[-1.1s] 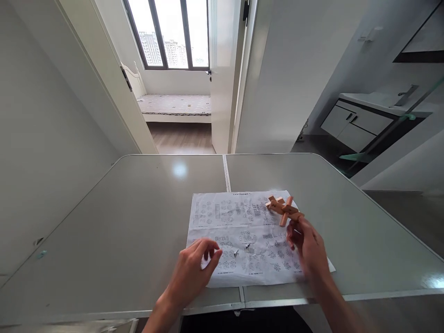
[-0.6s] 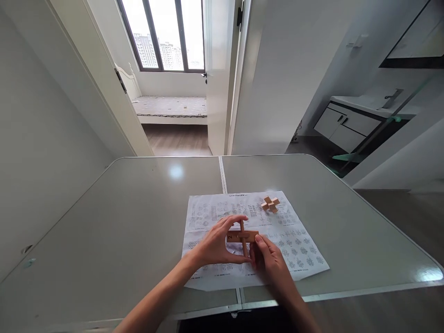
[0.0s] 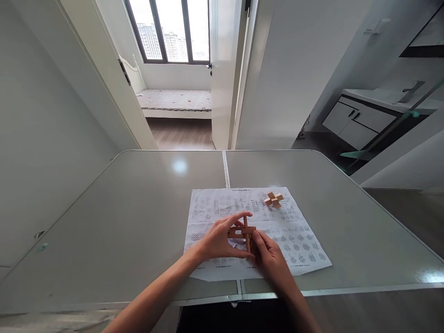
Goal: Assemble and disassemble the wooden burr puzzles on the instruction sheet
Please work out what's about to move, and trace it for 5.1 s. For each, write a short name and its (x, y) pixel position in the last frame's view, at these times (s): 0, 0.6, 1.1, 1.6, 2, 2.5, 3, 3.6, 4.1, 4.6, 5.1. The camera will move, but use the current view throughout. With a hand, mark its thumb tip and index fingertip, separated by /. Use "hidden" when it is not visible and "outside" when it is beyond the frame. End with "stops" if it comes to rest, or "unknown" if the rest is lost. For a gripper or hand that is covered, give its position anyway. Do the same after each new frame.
reddish-brown flat-slat wooden burr puzzle: (245, 233) (244, 232) (246, 233) (247, 232) (246, 230) (249, 229) (239, 219) (224, 210) (223, 214) (225, 217) (218, 211)
left hand: (253, 258)/(252, 216) (251, 257)/(249, 215) (253, 258)/(251, 218) (253, 257)/(251, 215) (251, 255)/(252, 212) (248, 237)/(260, 225) (239, 218)/(245, 216) (222, 203)/(228, 204) (227, 207)/(229, 209) (229, 210)/(230, 214) (216, 201)/(218, 207)
right hand: (254, 233)/(251, 250) (259, 230)/(259, 250) (256, 229)/(253, 237) (256, 230)/(252, 229) (252, 232)/(249, 225) (257, 231)/(254, 222) (258, 234)/(258, 218) (238, 232)/(242, 214) (219, 222)/(229, 199) (223, 227)/(232, 206) (224, 231)/(235, 210)

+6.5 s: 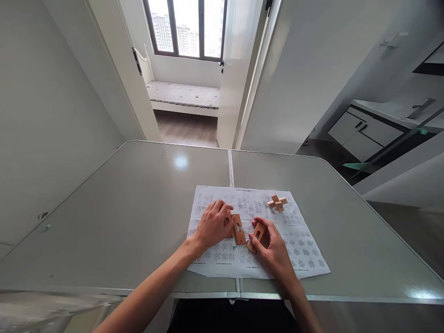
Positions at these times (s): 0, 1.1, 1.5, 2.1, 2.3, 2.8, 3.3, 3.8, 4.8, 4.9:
reddish-brown flat-slat wooden burr puzzle: (239, 230) (242, 232) (228, 214) (209, 196) (197, 198) stops
pale chunky wooden burr puzzle: (277, 203) (277, 203) (277, 203) (277, 203) (277, 203) (276, 202) (241, 224) (241, 223) (242, 230) (243, 232)
left hand: (233, 218)/(235, 214) (251, 253)/(253, 224) (237, 224)/(232, 205) (217, 200)/(212, 188) (226, 209)/(226, 199) (232, 218)/(235, 214) (243, 245)/(250, 215) (240, 240)/(249, 219) (239, 257)/(251, 226) (238, 263)/(253, 229)
right hand: (251, 233)/(255, 219) (257, 233)/(250, 222) (256, 232)/(251, 222) (254, 233)/(251, 225) (257, 228)/(254, 223) (275, 198)/(274, 204) (249, 222)/(257, 250) (247, 228)/(240, 246) (245, 238)/(239, 252) (243, 243)/(242, 256)

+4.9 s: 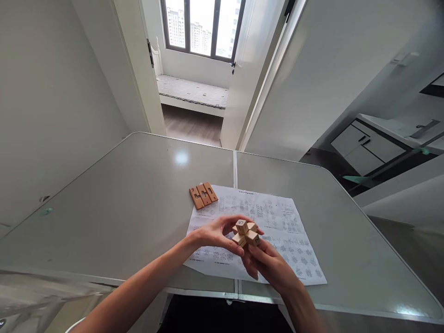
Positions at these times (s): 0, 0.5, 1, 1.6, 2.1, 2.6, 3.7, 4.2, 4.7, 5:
left hand: (242, 263)/(257, 231) (252, 259)/(256, 224) (254, 256)/(255, 223) (256, 259)/(257, 224) (254, 257)/(256, 223) (254, 262)/(260, 226) (250, 231)/(244, 229) stops
right hand: (247, 243)/(244, 257) (248, 235)/(245, 236) (249, 236)/(244, 233) (251, 236)/(243, 231) (250, 236)/(245, 228) (264, 232)/(240, 226) (246, 243)/(254, 226) (252, 242)/(254, 227) (256, 235)/(251, 228) (256, 234)/(255, 231)

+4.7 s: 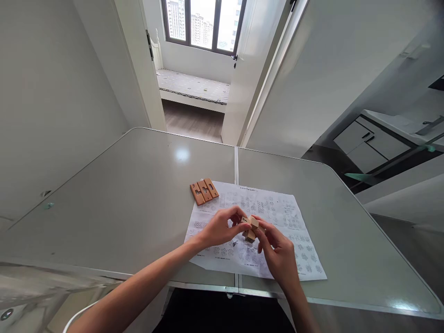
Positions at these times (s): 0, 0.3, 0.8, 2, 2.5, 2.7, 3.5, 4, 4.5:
pale chunky wooden burr puzzle: (250, 228) (250, 227) (249, 228) (249, 220) (251, 228) (250, 232) (255, 237) (258, 244) (258, 247)
left hand: (252, 226)/(245, 225) (250, 226)/(244, 224) (250, 228)/(244, 225) (246, 209)/(242, 213) (249, 218)/(245, 221) (253, 228)/(250, 223) (256, 258)/(263, 228) (255, 260)/(268, 237) (259, 272)/(267, 238)
right hand: (257, 230)/(252, 224) (256, 230)/(255, 227) (257, 231)/(254, 228) (246, 240)/(254, 222) (257, 232)/(257, 229) (258, 231)/(255, 240) (264, 230)/(269, 251) (272, 239)/(279, 261) (268, 243)/(275, 268)

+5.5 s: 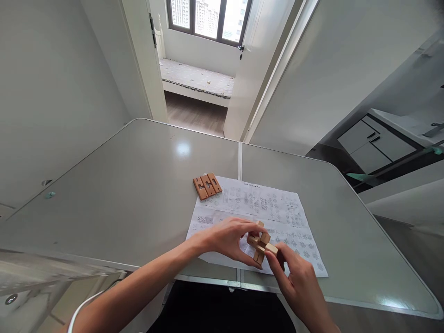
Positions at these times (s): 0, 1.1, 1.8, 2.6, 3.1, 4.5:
pale chunky wooden burr puzzle: (261, 244) (256, 231) (254, 231) (248, 229) (239, 191) (227, 179)
left hand: (260, 269)/(268, 240) (250, 233)/(249, 209) (251, 246)/(255, 219) (252, 244)/(255, 221) (246, 202)/(243, 185) (197, 158)/(193, 157)
right hand: (265, 254)/(269, 266) (278, 233)/(275, 242) (263, 226)/(261, 226) (262, 231)/(257, 222) (262, 230)/(258, 221) (263, 233)/(256, 237)

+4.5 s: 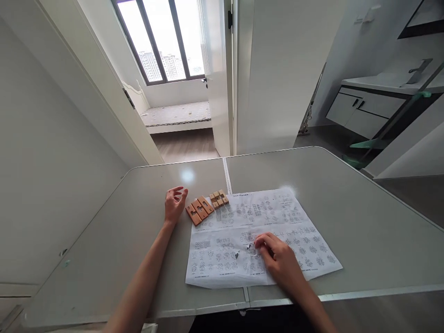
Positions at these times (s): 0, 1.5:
right hand: (261, 244)/(256, 250) (258, 258)/(253, 262)

